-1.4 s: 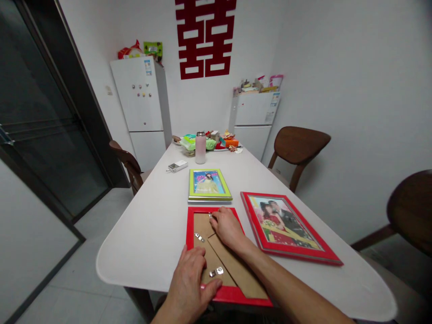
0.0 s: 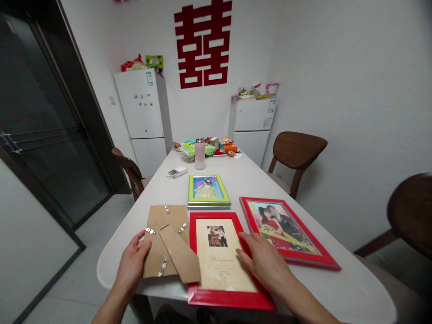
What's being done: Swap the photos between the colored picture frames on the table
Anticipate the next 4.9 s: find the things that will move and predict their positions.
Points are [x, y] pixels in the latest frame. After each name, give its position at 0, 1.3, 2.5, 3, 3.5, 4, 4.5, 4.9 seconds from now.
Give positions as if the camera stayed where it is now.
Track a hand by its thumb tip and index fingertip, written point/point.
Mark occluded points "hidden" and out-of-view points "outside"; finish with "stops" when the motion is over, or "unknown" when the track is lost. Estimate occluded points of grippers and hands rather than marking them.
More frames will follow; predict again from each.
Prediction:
red picture frame: [223, 255] [224, 245] [220, 246] stops
brown backing board with pointed stand: [167, 241] [157, 247] [157, 247] [157, 247] [157, 247] [157, 247] [160, 245] [167, 235]
purple wedding photo with cream paper backing: [223, 252] [192, 241] [185, 240] [210, 236] [218, 243] stops
left hand: [153, 240]/[150, 231] [186, 251]/[181, 226] [183, 273]/[191, 243] [193, 242]/[187, 227] [204, 272]/[203, 247] [206, 277]/[206, 253] [153, 283]/[151, 256] [165, 272]/[158, 242]
right hand: [242, 248]/[240, 236] [243, 233]/[240, 217] [193, 233]/[186, 222] [226, 224]/[223, 214] [228, 225]/[220, 218] [226, 228]/[230, 225] [162, 273]/[164, 248] [185, 258]/[178, 231]

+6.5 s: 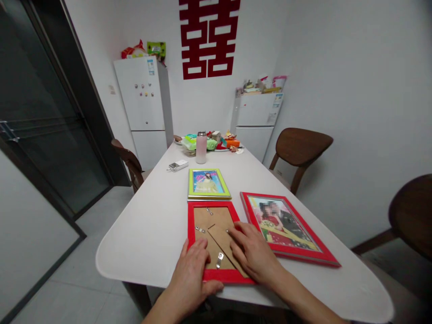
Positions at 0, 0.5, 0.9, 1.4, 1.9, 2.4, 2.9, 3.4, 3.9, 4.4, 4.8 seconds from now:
red picture frame: [217, 238] [216, 236] [216, 237] [215, 237] [217, 237] [222, 227] [257, 209] [285, 218] [283, 221] stops
brown backing board with pointed stand: [217, 237] [215, 235] [215, 236] [214, 235] [215, 235] [221, 225] hidden hidden hidden hidden hidden
purple wedding photo with cream paper backing: hidden hidden hidden hidden hidden hidden [259, 207] [284, 216] stops
lime green picture frame: [209, 184] [209, 184] [209, 184] [209, 184] [209, 184] [209, 184] [209, 184] [209, 184] [209, 184] [207, 199] [217, 211]
blue photo of woman in yellow dress with cream paper backing: [208, 183] [208, 183] [208, 183] [208, 183] [208, 183] [208, 183] [208, 183] [208, 183] [208, 183] [207, 197] hidden
left hand: [221, 291]/[213, 262] [219, 288]/[211, 267] [218, 292]/[211, 269] [219, 294]/[210, 270] [218, 292]/[210, 267] [230, 270]/[220, 261] [261, 231]/[232, 196] [271, 242]/[260, 221] [216, 210]/[211, 206] [198, 208]/[199, 206] [216, 244]/[214, 223]
right hand: [233, 242]/[227, 232] [224, 272]/[214, 270] [201, 228]/[197, 228] [199, 227]/[197, 229] [210, 207]/[210, 209] [251, 213]/[242, 209] [267, 217]/[262, 206] [308, 218]/[304, 209] [232, 203]/[227, 193] [204, 222]/[202, 217] [231, 208]/[228, 194]

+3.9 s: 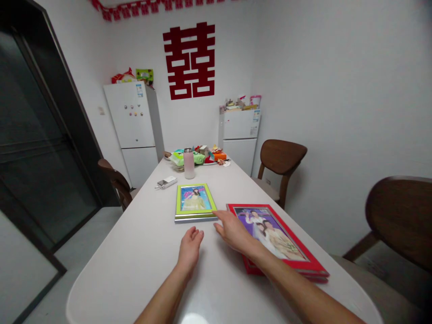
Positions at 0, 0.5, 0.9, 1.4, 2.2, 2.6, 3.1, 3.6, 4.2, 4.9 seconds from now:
lime green picture frame: [195, 200] [194, 219] [200, 234] [202, 270] [198, 270] [199, 270] [198, 266] [199, 266] [202, 268] [205, 268]
blue photo of woman in yellow dress with cream paper backing: [195, 199] [194, 217] hidden hidden hidden hidden hidden hidden hidden hidden
left hand: [202, 231]/[198, 227] [184, 231]/[184, 228] [197, 275]/[195, 250] [222, 319]/[229, 293] outside/[229, 297] [197, 307]/[193, 268] [182, 291]/[176, 260] [173, 294]/[176, 262] [176, 292]/[178, 261] [178, 283]/[174, 257]
right hand: [218, 222]/[213, 212] [191, 246]/[188, 240] [210, 232]/[210, 215] [222, 266]/[219, 239] [222, 261]/[217, 258] [217, 252]/[216, 257] [191, 298]/[188, 298] [176, 261]/[178, 266] [193, 236]/[191, 234] [206, 272]/[201, 258]

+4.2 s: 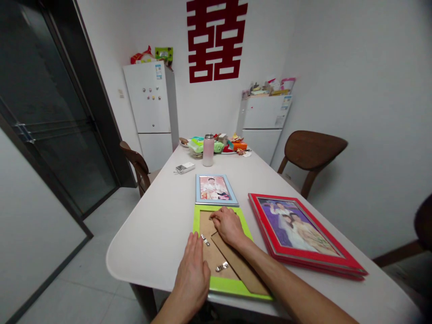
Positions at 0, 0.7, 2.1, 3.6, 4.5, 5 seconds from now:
brown backing board with metal clips: [225, 245] [227, 243] [168, 237] stops
blue photo of woman in yellow dress with cream paper backing: hidden hidden [228, 238] [190, 239] [230, 239] [227, 241]
left hand: [201, 264]/[201, 238] [203, 256]/[198, 234] [183, 234]/[178, 217] [175, 263]/[177, 239] [199, 240]/[194, 222] [212, 268]/[210, 241]
right hand: [215, 218]/[212, 216] [231, 250]/[225, 238] [247, 225]/[247, 206] [216, 231]/[215, 217] [242, 224]/[236, 209] [236, 223]/[229, 215]

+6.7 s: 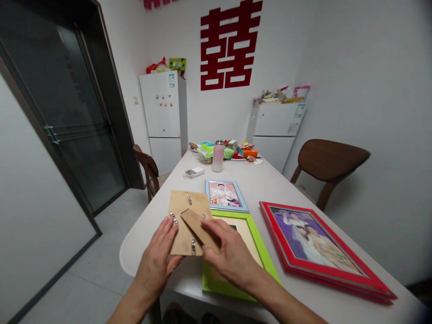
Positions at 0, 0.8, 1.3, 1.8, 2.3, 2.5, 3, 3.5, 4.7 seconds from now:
brown backing board with metal clips: [191, 223] [233, 247] stops
left hand: [179, 250]/[180, 227] [229, 276]/[225, 253] [238, 293]/[227, 260] [239, 293]/[228, 261] [241, 292]/[228, 260] [239, 292]/[228, 260] [240, 294]/[227, 261] [239, 295]/[228, 262] [239, 295]/[228, 266]
right hand: [208, 247]/[199, 223] [253, 277]/[241, 254] [251, 248]/[242, 245] [254, 248]/[246, 251] [251, 241]/[249, 247] [250, 239]/[249, 248] [253, 243]/[253, 252] [245, 281]/[238, 282] [227, 246]/[225, 252]

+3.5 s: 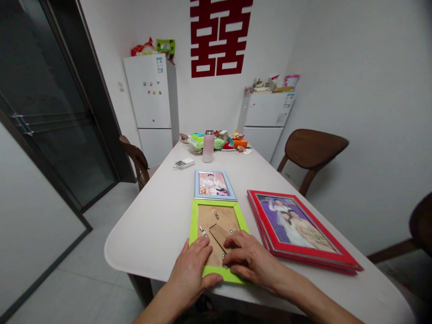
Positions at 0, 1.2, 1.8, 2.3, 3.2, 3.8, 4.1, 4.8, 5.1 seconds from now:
lime green picture frame: [221, 238] [221, 238] [219, 236] [221, 238] [221, 236] [224, 237] [233, 226] [312, 207] [311, 219]
brown backing board with metal clips: [221, 236] [221, 236] [220, 235] [222, 237] [222, 236] [223, 235] [228, 224] hidden hidden
blue photo of woman in yellow dress with cream paper backing: hidden hidden hidden hidden hidden hidden hidden [312, 205] [310, 217]
left hand: [223, 279]/[214, 249] [223, 279]/[214, 253] [224, 279]/[217, 253] [223, 280]/[214, 254] [223, 278]/[215, 252] [220, 286]/[218, 265] [226, 263]/[218, 260] [289, 224]/[262, 199] [287, 233]/[278, 215]
right hand: [229, 266]/[223, 267] [213, 234]/[211, 240] [204, 232]/[205, 241] [213, 214]/[210, 215] [213, 205]/[211, 208] [229, 202]/[226, 205] [256, 223]/[242, 218] [324, 210]/[320, 193] [328, 216]/[322, 203]

